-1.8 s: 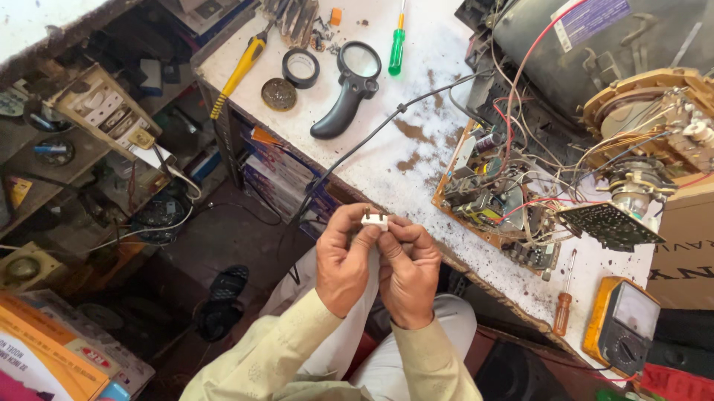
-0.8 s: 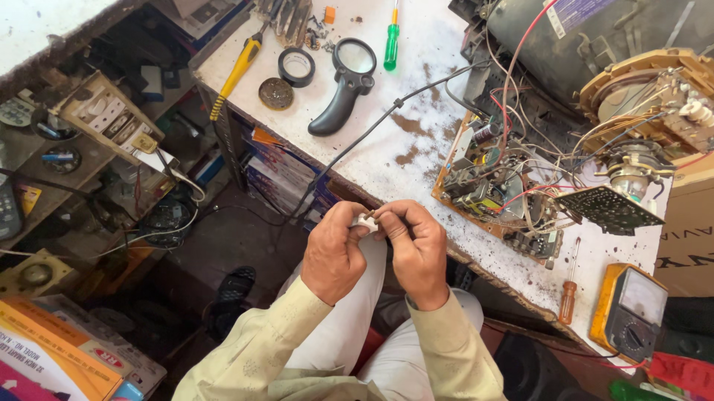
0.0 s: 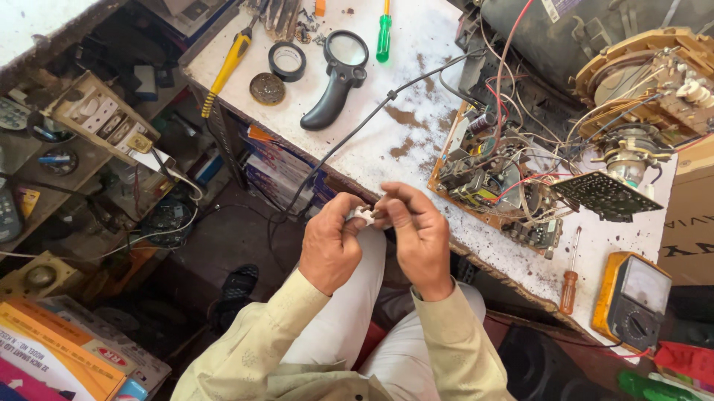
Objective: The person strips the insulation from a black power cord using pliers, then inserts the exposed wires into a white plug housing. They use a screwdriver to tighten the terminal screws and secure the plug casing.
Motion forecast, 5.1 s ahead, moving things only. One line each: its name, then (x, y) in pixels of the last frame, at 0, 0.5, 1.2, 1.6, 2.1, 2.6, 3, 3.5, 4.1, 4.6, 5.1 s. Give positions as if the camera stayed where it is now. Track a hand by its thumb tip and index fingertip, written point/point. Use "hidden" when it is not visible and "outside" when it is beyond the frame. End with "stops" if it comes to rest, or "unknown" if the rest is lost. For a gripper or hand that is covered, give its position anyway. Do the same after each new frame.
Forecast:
white two-pin plug on black cord: (364, 215) (376, 228) (355, 206) (354, 197) (371, 188) (373, 186) (375, 189) (374, 196) (351, 201) (344, 213) (327, 218)
left hand: (355, 220)/(360, 205) (368, 230)/(378, 221) (354, 209)/(358, 201) (355, 196)/(357, 195) (371, 194)/(373, 186) (374, 191)/(376, 185) (374, 198)/(377, 186) (371, 203)/(376, 193) (349, 198)/(358, 194) (343, 212)/(347, 206) (327, 221)/(328, 208)
right hand: (386, 202)/(379, 193) (385, 237)/(391, 226) (407, 159)/(410, 148) (385, 191)/(381, 185) (385, 192)/(380, 184) (383, 191)/(383, 183) (384, 192)/(389, 185) (381, 199)/(384, 189) (367, 203)/(367, 197) (379, 155)/(383, 153) (342, 213)/(348, 218)

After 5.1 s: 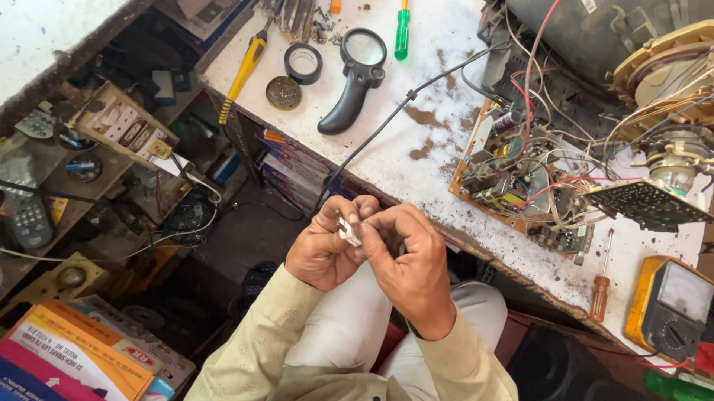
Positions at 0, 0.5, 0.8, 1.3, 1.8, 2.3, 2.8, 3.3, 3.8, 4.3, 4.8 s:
white two-pin plug on black cord: (348, 232) (358, 238) (359, 231) (410, 192) (426, 189) stops
orange-handled screwdriver: (601, 287) (601, 287) (601, 287) (601, 287) (610, 291) (527, 306) (480, 244) (476, 232) (476, 223) (475, 208) (468, 209)
left hand: (348, 234)/(349, 221) (358, 239)/(359, 228) (359, 233)/(363, 223) (400, 191)/(409, 185) (424, 191)/(431, 189) (425, 192)/(428, 187) stops
right hand: (364, 227)/(370, 231) (371, 238)/(373, 237) (370, 248)/(370, 237) (427, 207)/(432, 200) (611, 285)/(638, 285) (542, 310)/(544, 295) (490, 253)/(500, 236) (491, 251)/(498, 226) (475, 230)/(520, 199) (505, 228)/(526, 203) (477, 212)/(510, 217)

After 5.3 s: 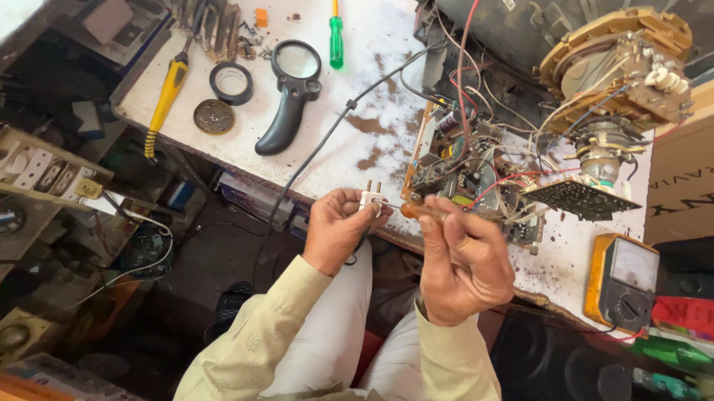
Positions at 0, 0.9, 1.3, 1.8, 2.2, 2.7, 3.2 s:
white two-pin plug on black cord: (371, 200) (374, 203) (377, 207) (375, 209) (378, 210) (378, 215) (370, 208)
orange-handled screwdriver: (415, 211) (444, 213) (458, 234) (454, 258) (452, 265) (413, 246) (398, 223)
left hand: (374, 205)/(373, 201) (375, 207)/(374, 201) (379, 214)/(372, 207) (380, 216)/(377, 207) (382, 217)/(377, 207) (382, 219)/(375, 214) (375, 217)/(368, 211)
right hand: (429, 218)/(450, 224) (427, 223)/(479, 217) (446, 241)/(497, 236) (441, 259)/(449, 244) (445, 279)/(430, 245) (427, 277)/(415, 237) (407, 252)/(411, 238)

